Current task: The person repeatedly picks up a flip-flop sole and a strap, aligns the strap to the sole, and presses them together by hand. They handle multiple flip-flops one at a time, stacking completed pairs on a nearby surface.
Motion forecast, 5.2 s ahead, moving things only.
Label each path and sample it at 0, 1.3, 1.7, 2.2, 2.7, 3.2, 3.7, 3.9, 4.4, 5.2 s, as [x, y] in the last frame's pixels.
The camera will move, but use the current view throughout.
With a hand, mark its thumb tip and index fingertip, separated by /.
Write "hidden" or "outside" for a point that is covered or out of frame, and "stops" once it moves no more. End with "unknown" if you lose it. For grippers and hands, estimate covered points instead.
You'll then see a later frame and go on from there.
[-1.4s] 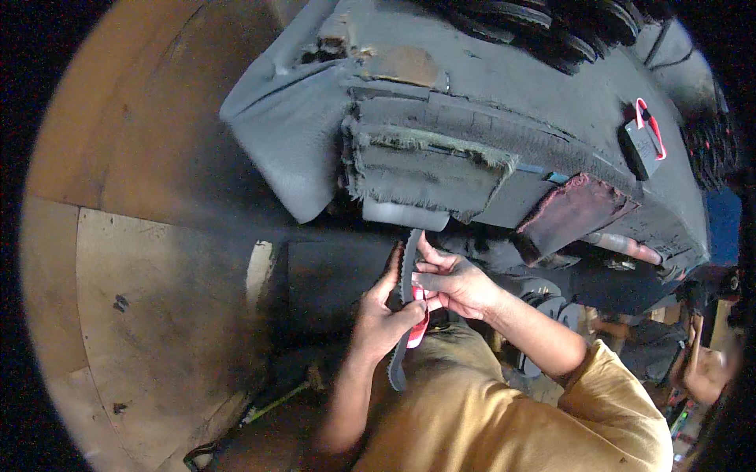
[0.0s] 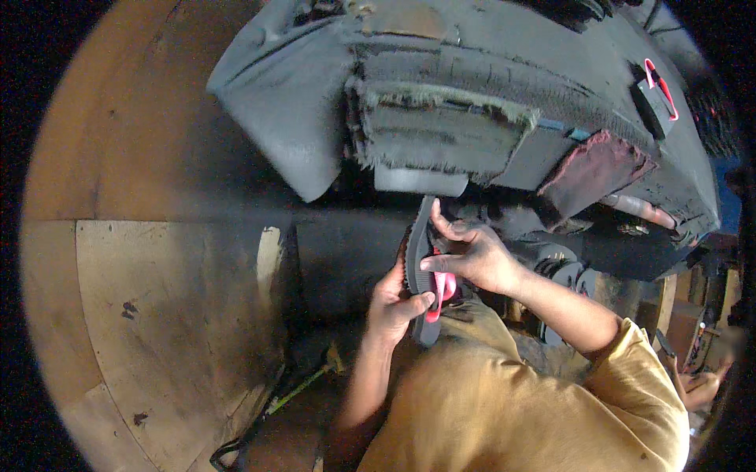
black flip-flop with pink-red strap: [423, 269] [422, 255] [417, 245] [406, 230] [420, 229] [422, 224] [463, 242] [435, 223] [400, 278] [394, 249]
left hand: [434, 297]/[420, 242] [426, 204]/[407, 218] [423, 241]/[413, 221] [421, 230]/[398, 215] [424, 219]/[417, 219] [393, 268]/[385, 249] [402, 262]/[396, 239] [421, 245]/[399, 213] [379, 353]/[350, 322] [398, 293]/[365, 275]
right hand: [426, 264]/[419, 210] [414, 275]/[405, 230] [426, 278]/[414, 237] [404, 287]/[404, 239] [437, 280]/[421, 237] [431, 283]/[389, 266] [510, 239]/[501, 228] [471, 207]/[452, 200] [424, 263]/[410, 222] [443, 220]/[429, 219]

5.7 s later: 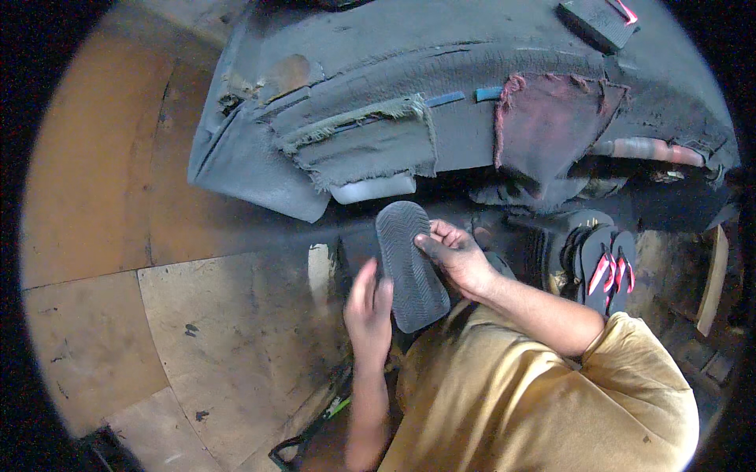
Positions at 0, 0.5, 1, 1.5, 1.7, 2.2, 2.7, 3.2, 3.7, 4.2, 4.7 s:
black flip-flop with pink-red strap: [411, 265] [431, 238] [416, 219] [435, 268] [430, 247] [415, 228] [382, 240] [355, 273] [456, 159] [409, 127] [419, 124]
black flip-flop with pink-red strap: [600, 20] [600, 20] [600, 20] [600, 20] [600, 20] [600, 20] [600, 20] [600, 20] [606, 10] [537, 99] [529, 110]
left hand: [390, 281]/[376, 264] [406, 227]/[402, 221] [374, 254]/[370, 239] [380, 272]/[383, 258] [387, 245]/[383, 230] [378, 225]/[375, 214] [323, 264]/[325, 247] [278, 358]/[277, 326] [446, 282]/[390, 219] [450, 254]/[389, 201] [454, 244]/[406, 189]
right hand: [417, 239]/[411, 234] [433, 234]/[438, 197] [448, 264]/[414, 255] [473, 273]/[482, 233] [444, 282]/[436, 244] [453, 246]/[423, 220] [420, 270]/[386, 237] [390, 321]/[342, 298] [560, 33]/[602, 8] [577, 245]/[621, 156] [557, 220]/[554, 169]

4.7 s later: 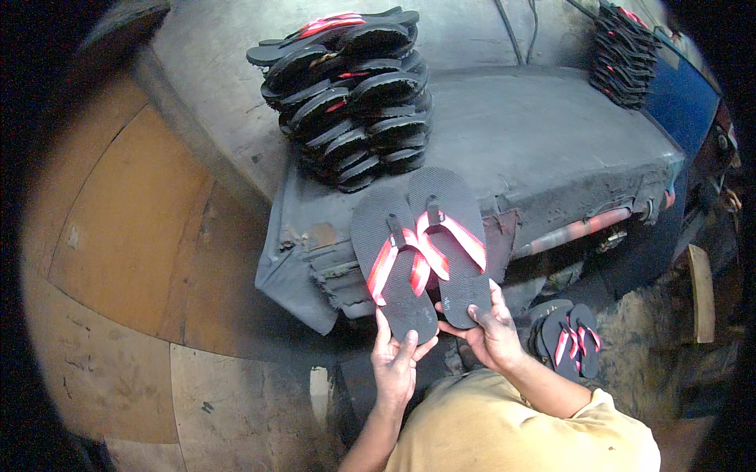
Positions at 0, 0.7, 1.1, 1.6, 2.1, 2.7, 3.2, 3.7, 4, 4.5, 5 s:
black flip-flop with pink-red strap: [393, 262] [357, 253] [515, 278] [563, 325] [555, 333] [563, 329] stops
black flip-flop with pink-red strap: [452, 244] [420, 278] [541, 322] [569, 359] [561, 364] [572, 360] [564, 365] [571, 352] stops
black flip-flop with pink-red strap: [321, 34] [321, 34] [321, 34] [321, 34] [321, 34] [321, 34] [321, 34] [336, 28] [261, 40] [394, 336] [387, 328]
left hand: [417, 332]/[386, 304] [415, 277]/[392, 272] [539, 314]/[545, 303] [578, 343]/[578, 337] [538, 319]/[540, 312] [537, 351]/[532, 338] [530, 354]/[527, 349] [283, 30]/[247, 42] [188, 78]/[181, 63] [384, 331]/[378, 329] [386, 316]/[375, 314]
right hand: [474, 303]/[474, 276] [437, 346]/[446, 308] [540, 358]/[568, 335] [570, 360]/[585, 370] [581, 375]/[585, 370] [570, 365]/[592, 365] [568, 371]/[586, 371] [579, 309]/[602, 291] [534, 258]/[556, 222] [391, 368]/[381, 330] [387, 351]/[384, 330]

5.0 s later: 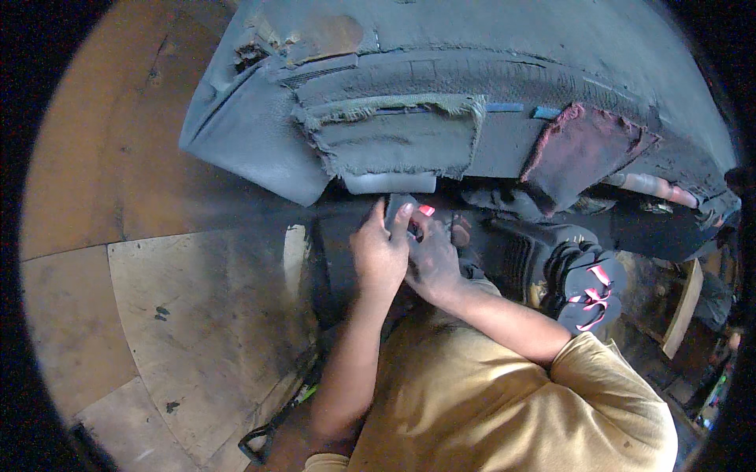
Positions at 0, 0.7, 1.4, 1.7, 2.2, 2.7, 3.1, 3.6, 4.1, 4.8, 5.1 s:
black flip-flop with pink-red strap: [404, 222] [409, 221] [365, 262] [379, 228] [376, 227] [389, 285] [393, 257] [411, 252] [395, 233] [406, 263] [414, 234]
left hand: [410, 212]/[392, 202] [408, 209]/[395, 203] [377, 292]/[340, 265] [394, 240]/[367, 209] [383, 249]/[355, 220] [383, 350]/[364, 331] [401, 234]/[385, 209] [414, 238]/[400, 208] [400, 241]/[381, 219] [406, 232]/[407, 213] [413, 248]/[386, 217]
right hand: [399, 256]/[400, 225] [411, 261]/[398, 236] [382, 234]/[368, 201] [399, 205]/[386, 197] [403, 206]/[395, 202] [404, 277]/[406, 203] [397, 290]/[380, 244] [422, 277]/[403, 221] [398, 282]/[386, 249] [412, 266]/[398, 225] [414, 242]/[408, 212]

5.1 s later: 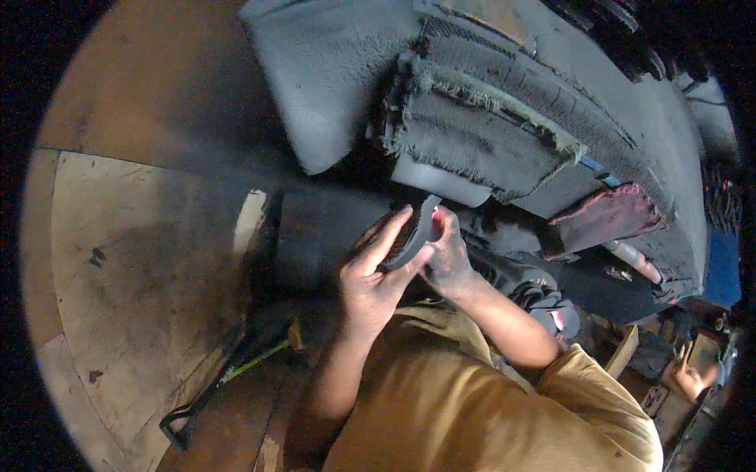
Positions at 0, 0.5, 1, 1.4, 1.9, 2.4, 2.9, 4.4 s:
black flip-flop with pink-red strap: [412, 238] [390, 230] [414, 226] [385, 241] [407, 222] [405, 231] [403, 265] [402, 229]
left hand: [421, 255]/[400, 214] [407, 228]/[390, 205] [420, 228]/[408, 203] [370, 266]/[364, 236] [430, 222]/[412, 199] [413, 244]/[402, 220] [394, 335]/[365, 290] [418, 243]/[397, 202]
right hand: [408, 247]/[413, 214] [378, 281]/[380, 261] [423, 250]/[412, 215] [419, 220]/[390, 216] [421, 213]/[399, 212] [432, 219]/[408, 209] [404, 297]/[432, 216] [383, 267]/[391, 227]

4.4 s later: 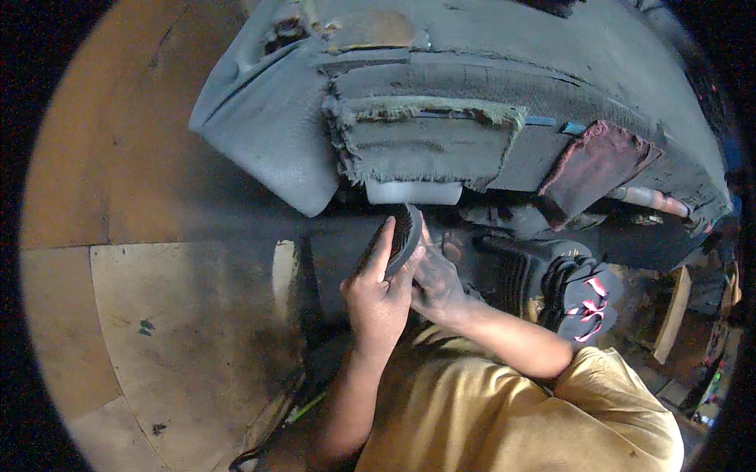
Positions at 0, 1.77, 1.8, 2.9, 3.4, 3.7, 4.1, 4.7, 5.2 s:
black flip-flop with pink-red strap: [404, 242] [421, 249] [424, 251] [384, 181] [477, 288] [450, 252] [432, 236] [401, 253] [409, 316]
left hand: [418, 252]/[390, 220] [428, 226]/[418, 224] [434, 225]/[426, 225] [322, 350]/[291, 340] [406, 283]/[408, 262] [416, 256]/[404, 236] [419, 232]/[405, 215] [342, 288]/[320, 271] [379, 383]/[362, 369]
right hand: [400, 281]/[394, 244] [421, 295]/[418, 256] [428, 290]/[424, 251] [466, 325]/[600, 290] [529, 290]/[534, 245] [455, 294]/[448, 252] [429, 269]/[429, 235] [421, 298]/[394, 255] [499, 292]/[487, 230]

